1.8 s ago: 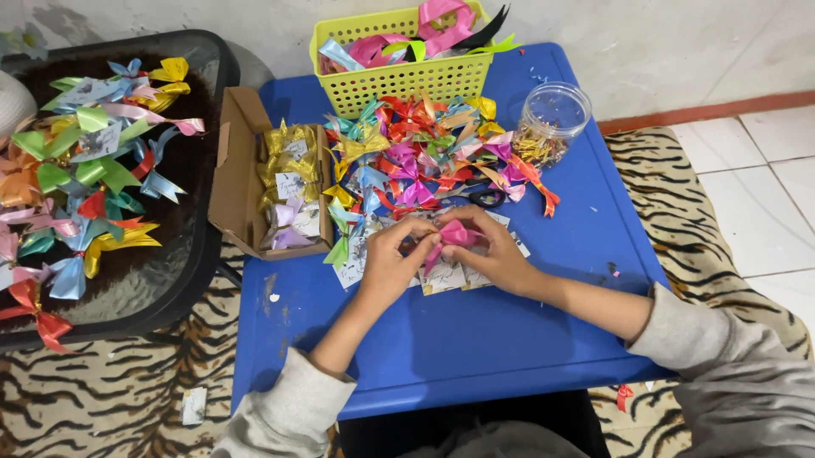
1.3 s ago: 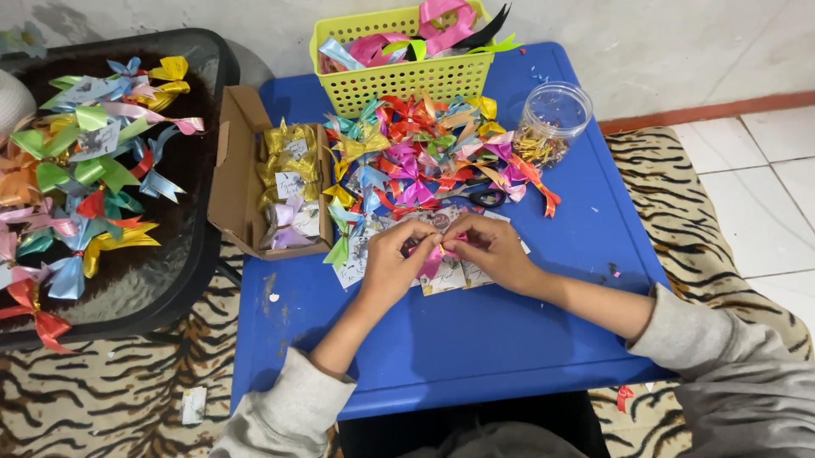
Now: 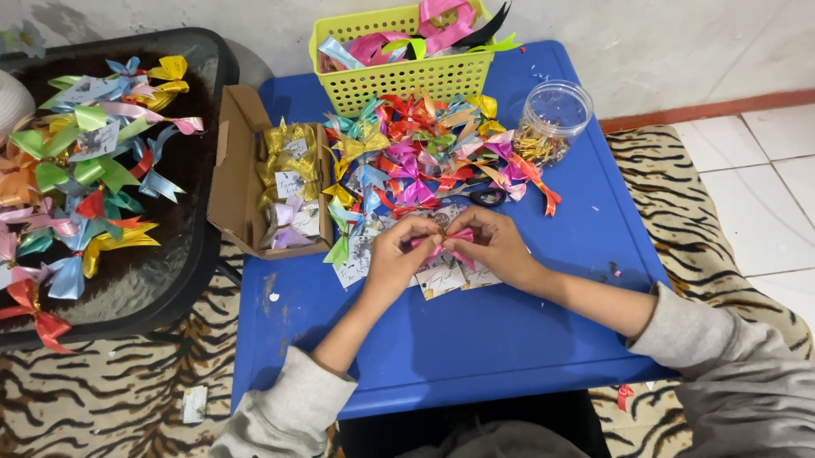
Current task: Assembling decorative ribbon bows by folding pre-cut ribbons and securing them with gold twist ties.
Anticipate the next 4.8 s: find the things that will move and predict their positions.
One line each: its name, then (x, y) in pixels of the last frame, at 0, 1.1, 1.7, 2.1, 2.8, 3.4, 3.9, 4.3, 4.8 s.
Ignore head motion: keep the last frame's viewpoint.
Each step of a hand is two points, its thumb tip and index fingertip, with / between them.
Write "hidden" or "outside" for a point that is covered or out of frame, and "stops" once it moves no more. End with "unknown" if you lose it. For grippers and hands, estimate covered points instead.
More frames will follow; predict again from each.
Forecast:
right hand: (446, 246)/(447, 235) (444, 249)/(442, 234) (445, 243)/(441, 233) (447, 241)/(444, 235) (446, 245)/(443, 237) (443, 244)/(443, 234) (444, 246)/(444, 229) (445, 249)/(448, 222) (446, 247)/(452, 218)

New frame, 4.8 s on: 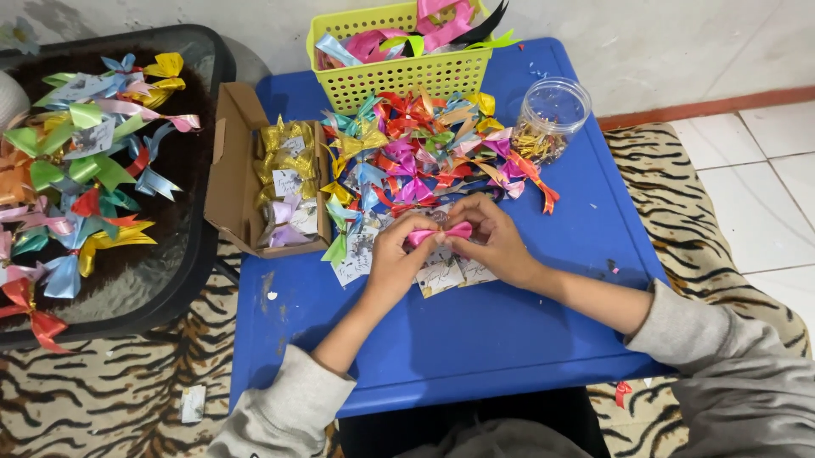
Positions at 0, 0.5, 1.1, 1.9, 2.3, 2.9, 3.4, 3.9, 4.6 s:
pink ribbon bow: (441, 234) (419, 225) (418, 220) (412, 216) (425, 228) (430, 231) (438, 240) (445, 245) (446, 246)
left hand: (445, 235)/(440, 231) (419, 220)/(416, 221) (416, 216)/(414, 211) (415, 213)/(413, 207) (421, 228)/(425, 217) (432, 231)/(430, 219) (441, 236)/(441, 227) (445, 240)/(446, 233) (448, 242)/(447, 232)
right hand: (444, 244)/(451, 216) (414, 298)/(409, 255) (412, 288)/(404, 278) (456, 211)/(454, 182) (464, 193)/(457, 176) (459, 204)/(452, 183) (456, 204)/(444, 190) (459, 205)/(451, 193) (457, 208)/(448, 206)

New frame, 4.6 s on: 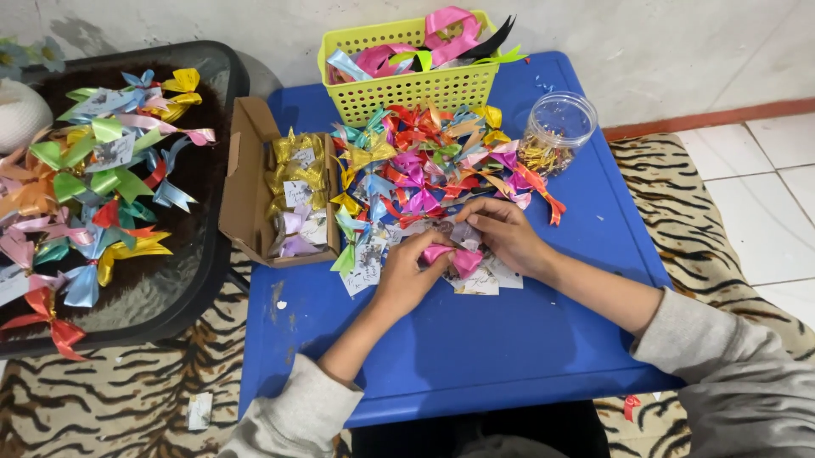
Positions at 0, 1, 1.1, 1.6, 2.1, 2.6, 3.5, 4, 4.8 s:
pink ribbon bow: (453, 257) (443, 245) (444, 245) (440, 244) (442, 244) (445, 238) (445, 245) stops
small printed paper tag: (463, 234) (448, 230) (447, 229) (441, 228) (443, 257) (446, 257) (453, 264) stops
left hand: (455, 254)/(454, 244) (444, 242)/(434, 243) (444, 242)/(431, 246) (440, 240)/(429, 247) (444, 242)/(431, 246) (442, 242)/(435, 226) (439, 241)/(445, 236) (438, 242)/(445, 236) (450, 250)/(447, 241)
right hand: (464, 221)/(455, 218) (459, 234)/(449, 238) (460, 233)/(455, 243) (457, 231)/(450, 234) (457, 243)/(446, 229) (456, 238)/(448, 229) (453, 244)/(447, 240) (457, 240)/(451, 239) (465, 242)/(448, 242)

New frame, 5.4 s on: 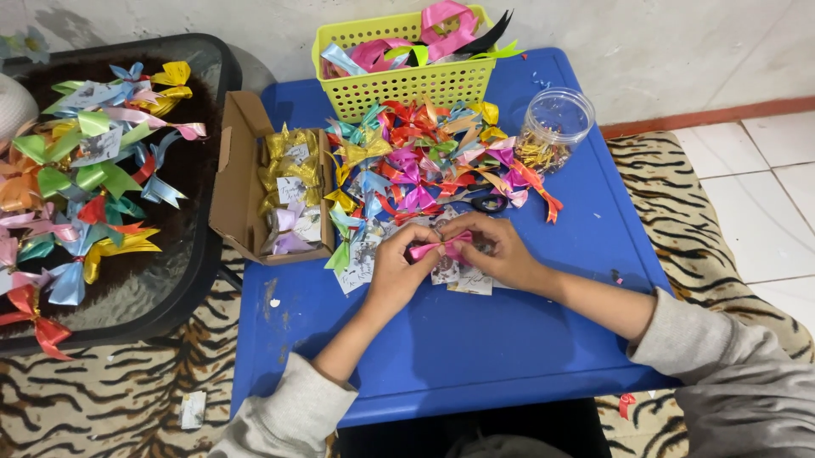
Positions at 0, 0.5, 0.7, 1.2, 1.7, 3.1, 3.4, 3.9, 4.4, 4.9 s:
pink ribbon bow: (441, 246) (439, 246) (441, 250) (439, 218) (415, 208) (306, 141) (307, 121) (306, 139) stops
small printed paper tag: (444, 266) (440, 265) (440, 268) (425, 233) (389, 214) (287, 144) hidden hidden hidden (290, 154)
left hand: (445, 250)/(442, 242) (442, 245)/(441, 240) (443, 247)/(443, 243) (441, 238)/(424, 222) (398, 219)/(392, 208) (290, 151)/(293, 145) (310, 145)/(313, 125) (343, 158)/(306, 129) (342, 157)/(316, 136) (357, 158)/(336, 131)
right hand: (454, 243)/(442, 228) (447, 247)/(440, 224) (449, 247)/(443, 230) (455, 231)/(457, 211) (458, 224)/(450, 212) (453, 235)/(443, 234) stops

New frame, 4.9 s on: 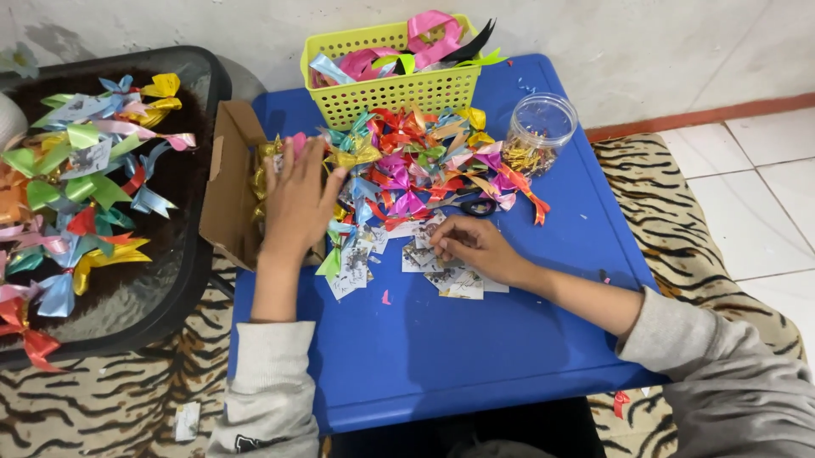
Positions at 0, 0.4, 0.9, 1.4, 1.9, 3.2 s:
pink ribbon strip: (363, 62) (363, 62) (363, 62) (363, 62) (363, 62) (372, 94)
left hand: (345, 166)/(324, 139) (421, 235)/(428, 211) (420, 243)/(427, 223) (420, 242)/(426, 235) (421, 244)/(424, 235) (416, 227)/(410, 204)
right hand: (439, 244)/(428, 243) (438, 244)/(428, 245) (438, 244)/(429, 244) (439, 244)/(427, 244) (392, 172)/(382, 163) (406, 107)/(404, 96)

